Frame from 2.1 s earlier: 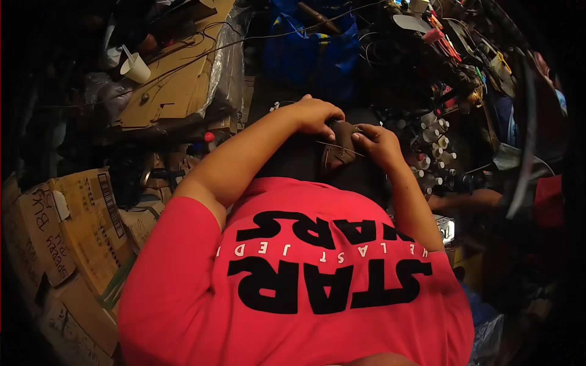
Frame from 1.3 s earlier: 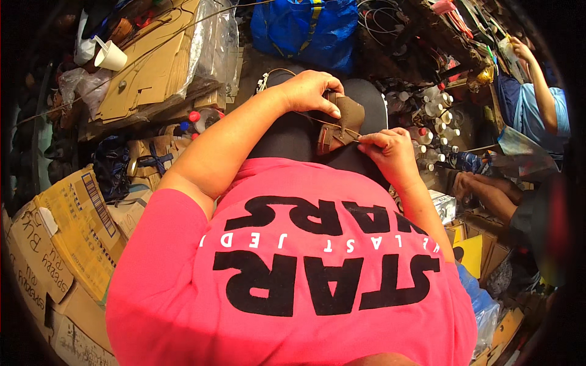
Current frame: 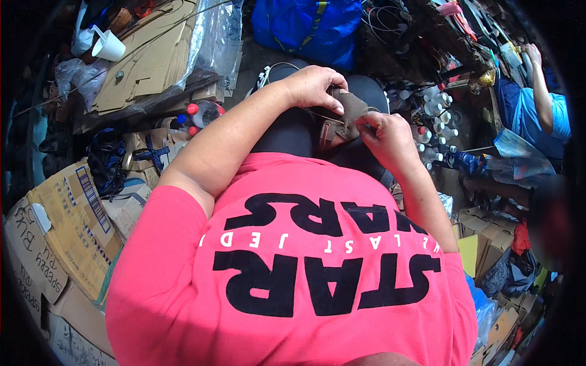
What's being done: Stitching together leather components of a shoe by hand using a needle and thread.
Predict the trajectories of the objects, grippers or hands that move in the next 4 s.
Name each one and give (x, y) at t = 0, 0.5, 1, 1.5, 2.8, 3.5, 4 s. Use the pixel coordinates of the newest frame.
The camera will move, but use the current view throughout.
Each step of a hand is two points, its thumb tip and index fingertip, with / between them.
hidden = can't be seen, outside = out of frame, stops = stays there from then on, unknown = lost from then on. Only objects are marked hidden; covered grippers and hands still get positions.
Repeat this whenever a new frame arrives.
tan thread with needles: (353, 122) (350, 121) (349, 123) (340, 122) (338, 123) (339, 123) (335, 120)
left hand: (339, 113)/(343, 92) (340, 114)/(342, 93) (339, 116)/(340, 93) (310, 97)/(329, 89) (320, 118)/(328, 115) (321, 121)/(327, 121) (318, 113)/(326, 113)
right hand: (362, 129)/(360, 123) (356, 127)/(355, 121) (361, 127)/(358, 121) (352, 133)/(349, 126) (358, 126)/(348, 120) stops

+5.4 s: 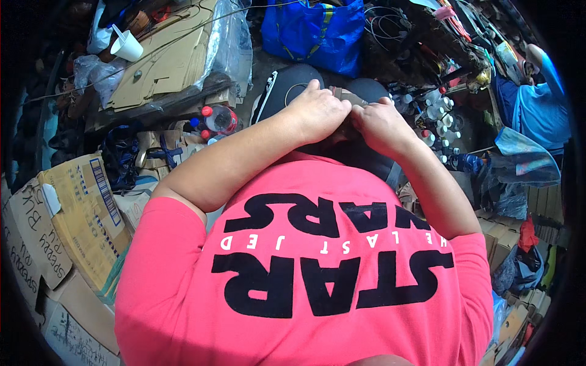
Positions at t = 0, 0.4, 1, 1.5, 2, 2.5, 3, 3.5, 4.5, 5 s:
tan thread with needles: (351, 110) (341, 118) (340, 102) (336, 112) (346, 117) (351, 118) (349, 116) (349, 118) (335, 116) (336, 116)
left hand: (335, 119)/(335, 114) (302, 117)/(308, 115) (316, 62)/(316, 71) (233, 100)/(216, 99) (322, 104)/(337, 83) (332, 108)/(337, 90) (335, 110)/(341, 91) (338, 111)/(339, 90) (314, 111)/(324, 103) (320, 115)/(325, 111)
right hand: (360, 123)/(359, 121) (369, 124)/(366, 124) (397, 52)/(386, 59) (412, 136)/(423, 140) (353, 104)/(352, 88) (367, 126)/(364, 121) (364, 117)/(361, 112) (359, 120)/(354, 115) (359, 123)/(348, 116) (358, 117)/(348, 113)

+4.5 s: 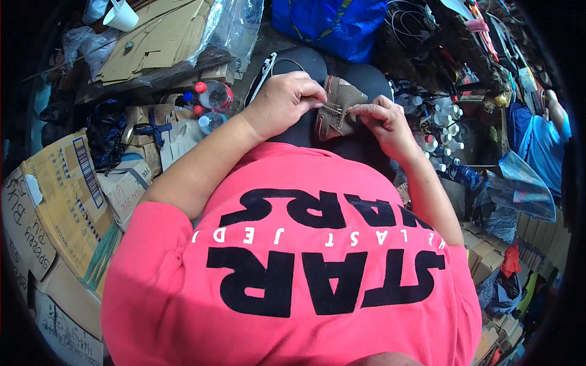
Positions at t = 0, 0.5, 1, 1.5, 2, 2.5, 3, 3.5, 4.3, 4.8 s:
tan thread with needles: (339, 110) (339, 110) (338, 111) (338, 110) (339, 104) (345, 109) (342, 113) (350, 111) (345, 107) (355, 119)
left hand: (317, 101)/(328, 95) (323, 107)/(329, 103) (311, 111)/(328, 108) (318, 106)/(327, 103) (332, 108)/(330, 100) (314, 104)/(317, 102) (303, 108)/(312, 110) (330, 37)/(338, 51) (313, 87)/(334, 63) (336, 107)/(346, 86)
right hand: (364, 121)/(353, 112) (363, 114)/(353, 109) (363, 119)/(352, 111) (357, 118)/(349, 109) (347, 109)/(350, 105) (363, 112)/(364, 111) (370, 121)/(367, 119) (434, 65)/(418, 69) (379, 103)/(375, 86) (379, 112)/(371, 94)

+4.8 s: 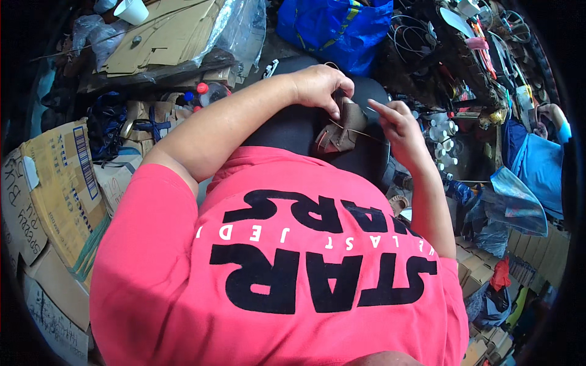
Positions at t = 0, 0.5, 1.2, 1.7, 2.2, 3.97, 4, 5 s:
tan thread with needles: (351, 130) (350, 127) (349, 128) (350, 124) (348, 126) (337, 124) (336, 124) (334, 116)
left hand: (333, 117)/(344, 97) (334, 118)/(342, 99) (333, 118)/(342, 99) (337, 119)/(340, 98) (334, 120)/(341, 100) (317, 126)/(328, 124) (313, 124)/(325, 123) (325, 119)/(324, 114)
right hand: (375, 124)/(368, 107) (365, 136)/(363, 129) (364, 135)/(361, 128) (357, 131)/(355, 124) (359, 132)/(355, 125) (356, 133)/(346, 124) (356, 133)/(346, 125) (340, 121)/(342, 116)

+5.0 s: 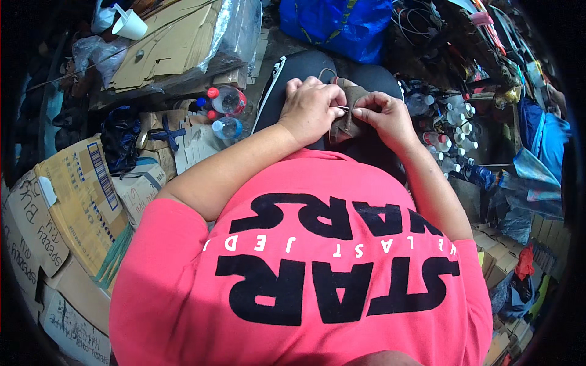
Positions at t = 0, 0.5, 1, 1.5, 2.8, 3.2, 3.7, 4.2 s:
brown leather shoe upper: (346, 112) (346, 112) (346, 113) (345, 112) (349, 123) stops
tan thread with needles: (347, 108) (352, 112) (353, 114) (350, 108) (358, 126) (366, 126) (362, 122) (363, 117)
left hand: (339, 112)/(337, 106) (323, 109)/(328, 108) (324, 114)/(332, 114) (302, 41)/(309, 54) (342, 111)/(359, 94) (347, 111)/(355, 93) stops
right hand: (355, 112)/(356, 107) (376, 116)/(380, 114) (373, 122)/(370, 118) (394, 64)/(381, 72) (372, 112)/(369, 98) (383, 137)/(380, 131) (375, 127)/(375, 122) (375, 123)/(370, 116)

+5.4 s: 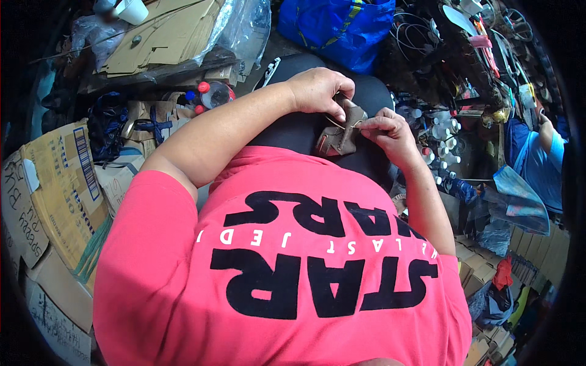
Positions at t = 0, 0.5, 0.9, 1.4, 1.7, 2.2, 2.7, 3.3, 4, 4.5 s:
tan thread with needles: (353, 125) (342, 125) (339, 124) (340, 123) (343, 124) (340, 121) (336, 118) (345, 118) (344, 122) (342, 123)
left hand: (339, 119)/(343, 99) (309, 91)/(332, 85) (319, 118)/(328, 113) (322, 119)/(329, 117) (327, 125)/(335, 124) (320, 115)/(330, 116) (321, 121)/(330, 114) (327, 112)/(328, 112) (265, 104)/(271, 103) (338, 85)/(332, 97)
right hand: (364, 134)/(360, 126) (357, 141)/(352, 131) (362, 131)/(351, 125) (364, 128)/(351, 122) (361, 133)/(349, 124) (356, 129)/(348, 121) (350, 129)/(347, 119) (352, 122)/(356, 122) (393, 133)/(390, 131) (385, 101)/(378, 111)

